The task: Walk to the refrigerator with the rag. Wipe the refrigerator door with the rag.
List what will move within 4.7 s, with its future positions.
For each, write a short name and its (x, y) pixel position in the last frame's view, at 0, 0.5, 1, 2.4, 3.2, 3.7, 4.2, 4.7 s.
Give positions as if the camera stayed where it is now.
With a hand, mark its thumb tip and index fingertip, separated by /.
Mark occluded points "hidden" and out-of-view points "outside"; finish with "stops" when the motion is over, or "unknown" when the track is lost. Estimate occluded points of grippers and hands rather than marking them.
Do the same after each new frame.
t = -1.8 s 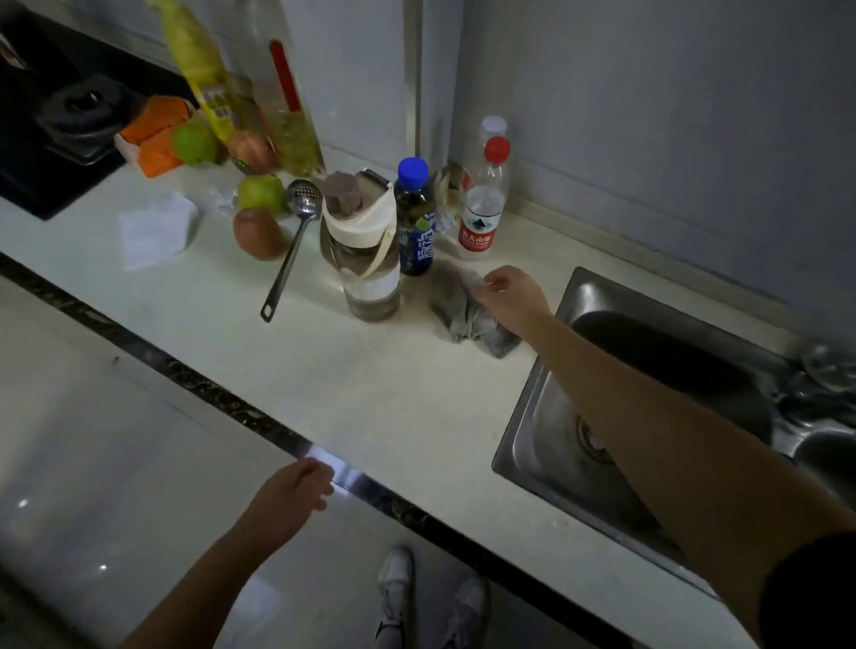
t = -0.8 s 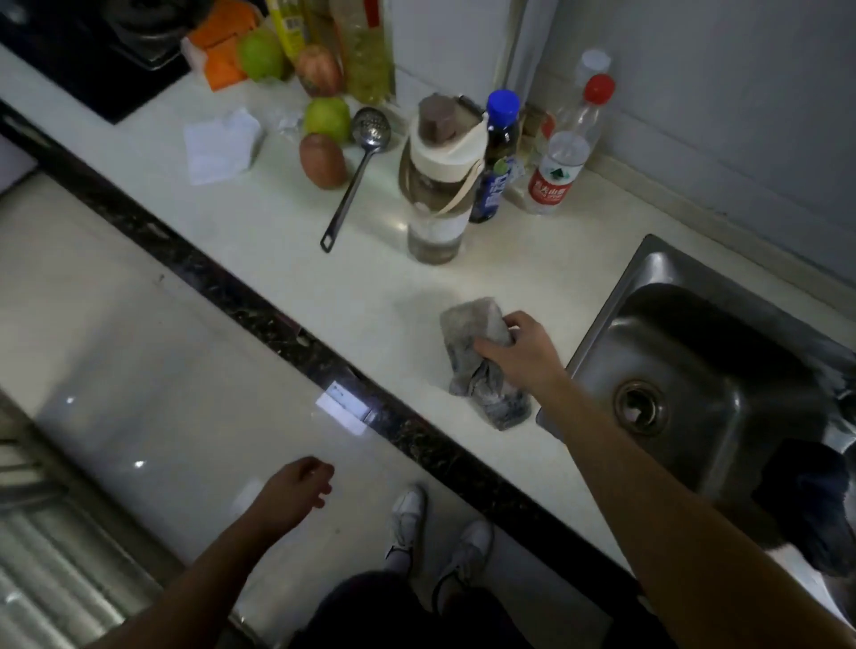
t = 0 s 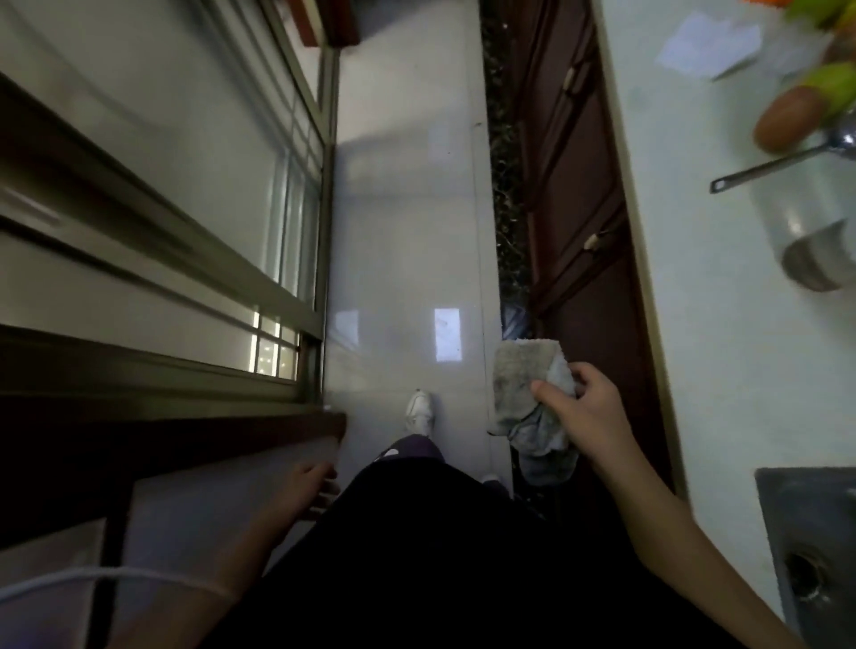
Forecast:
gray cleaning rag: (532, 407) (499, 259) (500, 78) outside outside outside outside outside
left hand: (325, 470)/(334, 484) (323, 307)/(326, 317) (334, 180)/(337, 193) outside outside outside outside outside
right hand: (531, 384)/(547, 375) (499, 237)/(515, 233) (497, 58)/(506, 57) outside outside outside outside outside

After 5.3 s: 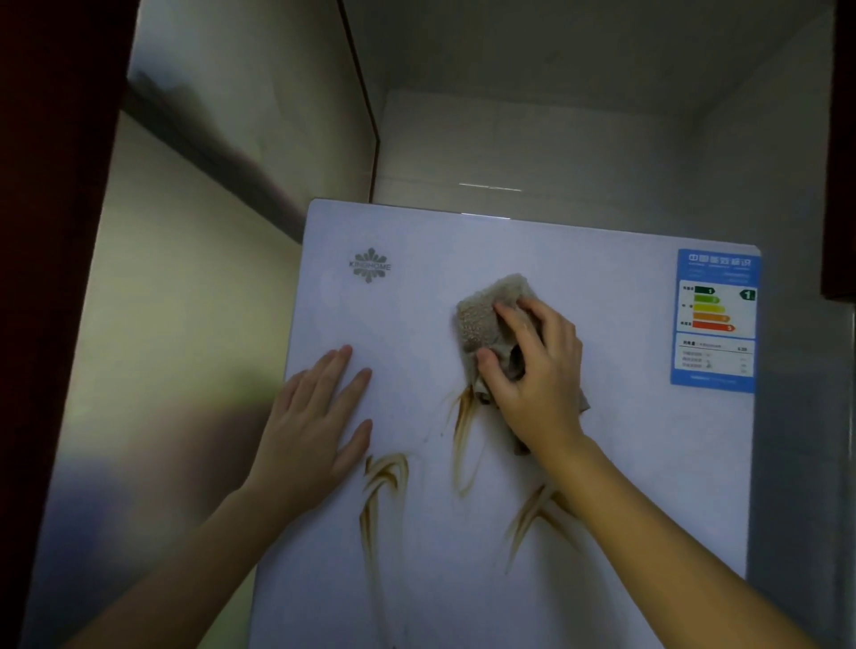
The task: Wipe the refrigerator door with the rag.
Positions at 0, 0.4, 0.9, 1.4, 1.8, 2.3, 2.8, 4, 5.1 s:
gray cleaning rag: (504, 348) (461, 356) (477, 371) (484, 373) (459, 358) (402, 343) (385, 317) (465, 379) (554, 397)
left hand: (363, 420)/(358, 372) (362, 420)/(358, 370) (362, 422)/(358, 370) (363, 421)/(357, 369) (362, 422)/(357, 369) (340, 427)/(333, 385) (341, 427)/(335, 385) (345, 428)/(336, 384) (363, 428)/(347, 386)
right hand: (485, 346)/(502, 304) (464, 375)/(454, 324) (477, 391)/(472, 338) (484, 391)/(478, 340) (464, 375)/(446, 327) (409, 358)/(376, 323) (394, 336)/(368, 293) (469, 401)/(455, 351) (545, 417)/(550, 360)

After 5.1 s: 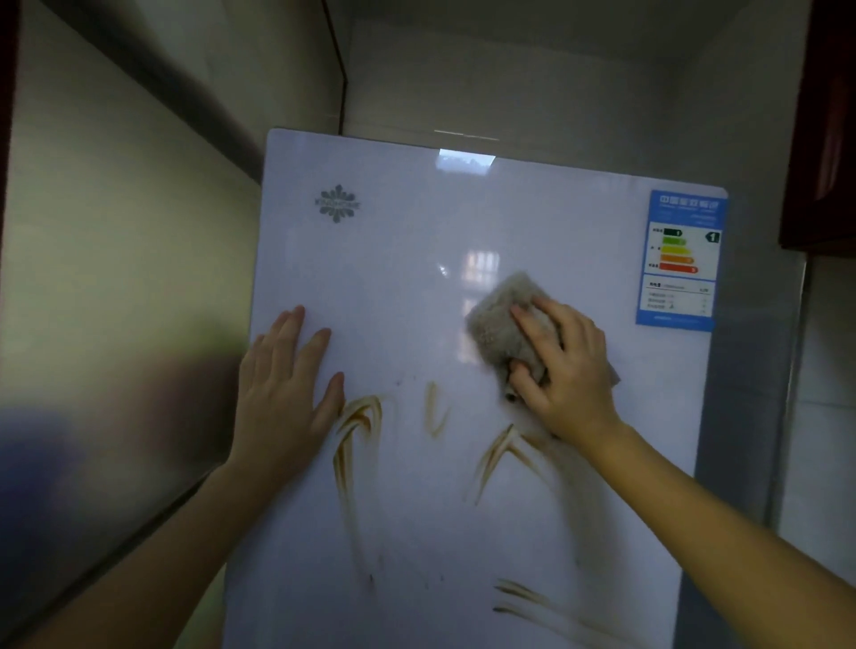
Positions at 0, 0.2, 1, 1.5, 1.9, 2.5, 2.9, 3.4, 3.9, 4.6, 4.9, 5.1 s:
gray cleaning rag: (524, 339) (506, 386) (624, 406) (631, 416) (646, 383) (575, 403) (530, 447) (477, 390) (427, 366) (367, 422) (397, 395) (359, 427)
left hand: (335, 372)/(316, 331) (388, 368)/(376, 324) (403, 367)/(386, 319) (403, 367)/(386, 318) (404, 369)/(386, 318) (399, 369)/(386, 320) (348, 389)/(333, 348) (328, 436)/(312, 391) (318, 458)/(307, 408) (299, 473)/(290, 423) (291, 477)/(283, 427) (289, 479)/(283, 428)
right hand: (516, 358)/(521, 302) (512, 408)/(490, 362) (618, 425)/(626, 374) (619, 434)/(632, 379) (631, 399)/(650, 343) (569, 419)/(580, 367) (523, 456)/(528, 409) (465, 400)/(485, 353) (416, 377)/(430, 330) (362, 442)/(358, 389) (398, 410)/(395, 359) (356, 445)/(350, 394)

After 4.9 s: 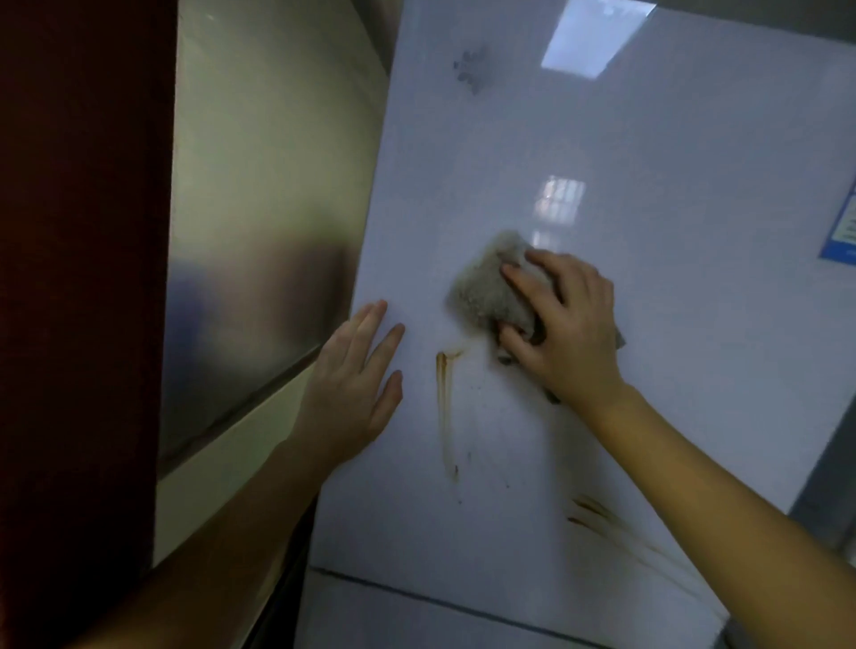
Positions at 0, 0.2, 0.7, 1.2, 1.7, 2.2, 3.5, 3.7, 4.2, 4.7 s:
gray cleaning rag: (511, 301) (468, 329) (498, 342) (538, 362) (518, 402) (700, 403) (636, 410) (633, 397) (553, 326) (547, 382)
left hand: (397, 365)/(391, 317) (394, 367)/(391, 318) (398, 373)/(392, 322) (407, 376)/(398, 328) (417, 377)/(415, 332) stops
right hand: (508, 318)/(516, 262) (461, 346)/(463, 294) (489, 358)/(504, 306) (526, 371)/(547, 324) (507, 413)/(524, 365) (691, 397)/(743, 371) (616, 396)/(649, 371) (608, 379)/(642, 353) (527, 327)/(547, 291) (522, 383)/(533, 349)

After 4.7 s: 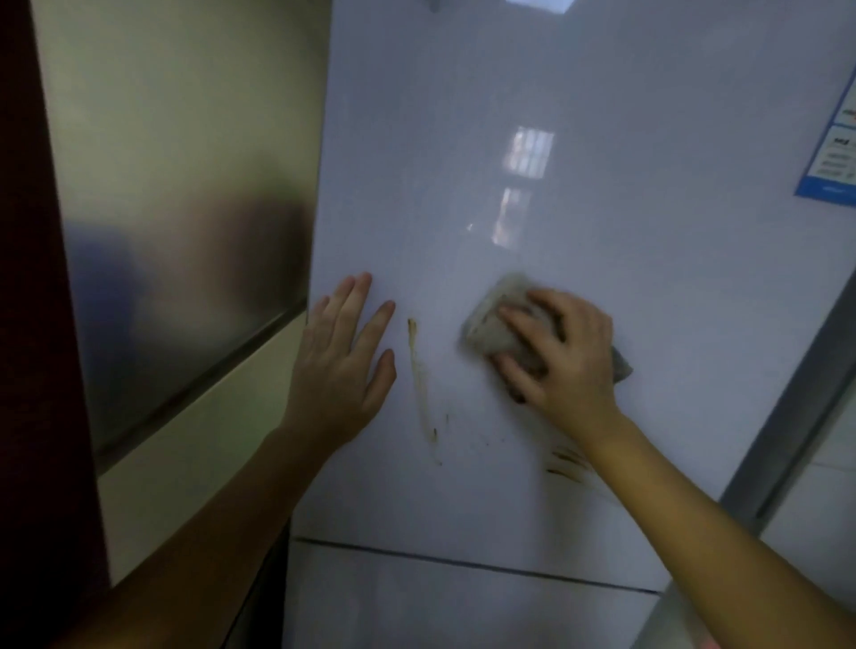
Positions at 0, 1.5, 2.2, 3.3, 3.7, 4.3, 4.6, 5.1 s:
gray cleaning rag: (524, 339) (472, 362) (456, 344) (471, 475) (491, 482) (592, 473) (546, 510) (588, 499)
left hand: (387, 346)/(380, 298) (365, 401)/(356, 350) (361, 406)/(355, 358) (376, 451)/(366, 402) (379, 461)/(373, 412) (377, 461)/(370, 410) (411, 470)/(395, 415) (481, 476)/(481, 430)
right hand: (499, 341)/(509, 305) (443, 369)/(448, 333) (433, 353)/(433, 315) (451, 482)/(453, 450) (473, 482)/(478, 454) (577, 466)/(600, 439) (530, 511)/(536, 480) (574, 498)/(586, 467)

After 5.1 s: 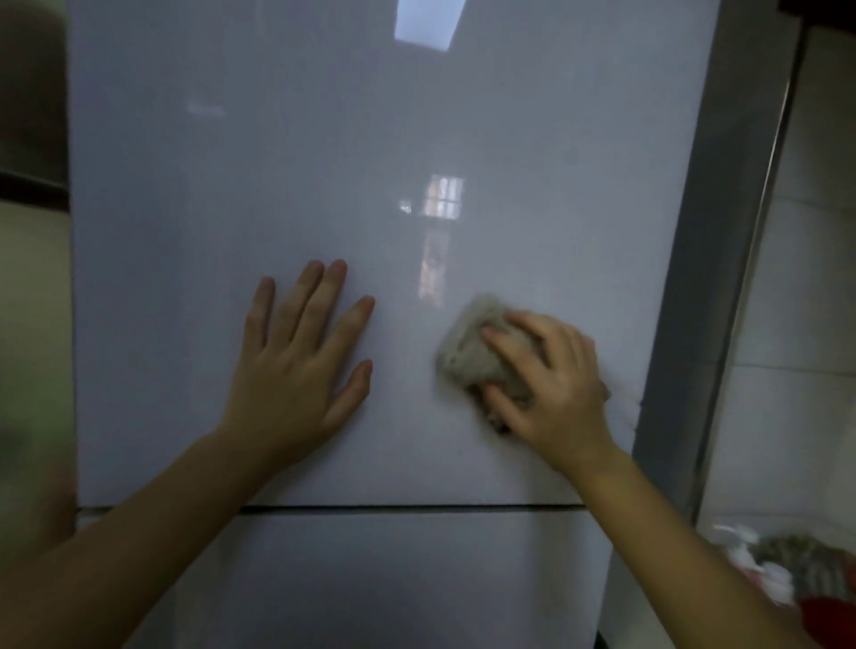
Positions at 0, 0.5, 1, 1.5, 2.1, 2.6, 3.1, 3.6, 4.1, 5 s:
gray cleaning rag: (502, 363) (540, 285) (523, 273) (520, 309) (608, 409) (601, 460) (569, 490) (451, 443) (444, 374) (428, 401)
left hand: (361, 354)/(354, 293) (390, 313)/(385, 245) (396, 302)/(389, 250) (395, 316)/(392, 267) (443, 388)/(450, 342) (425, 385)/(439, 337) (389, 399)/(401, 354) (294, 379)/(300, 326) (229, 390)/(238, 337) (220, 440)/(222, 376)
right hand: (484, 365)/(492, 322) (516, 280)/(542, 237) (495, 278)/(516, 241) (496, 319)/(517, 277) (598, 382)/(640, 373) (592, 430)/(632, 421) (553, 462)/(595, 445) (425, 454)/(447, 400) (429, 377)/(459, 332) (404, 397)/(426, 349)

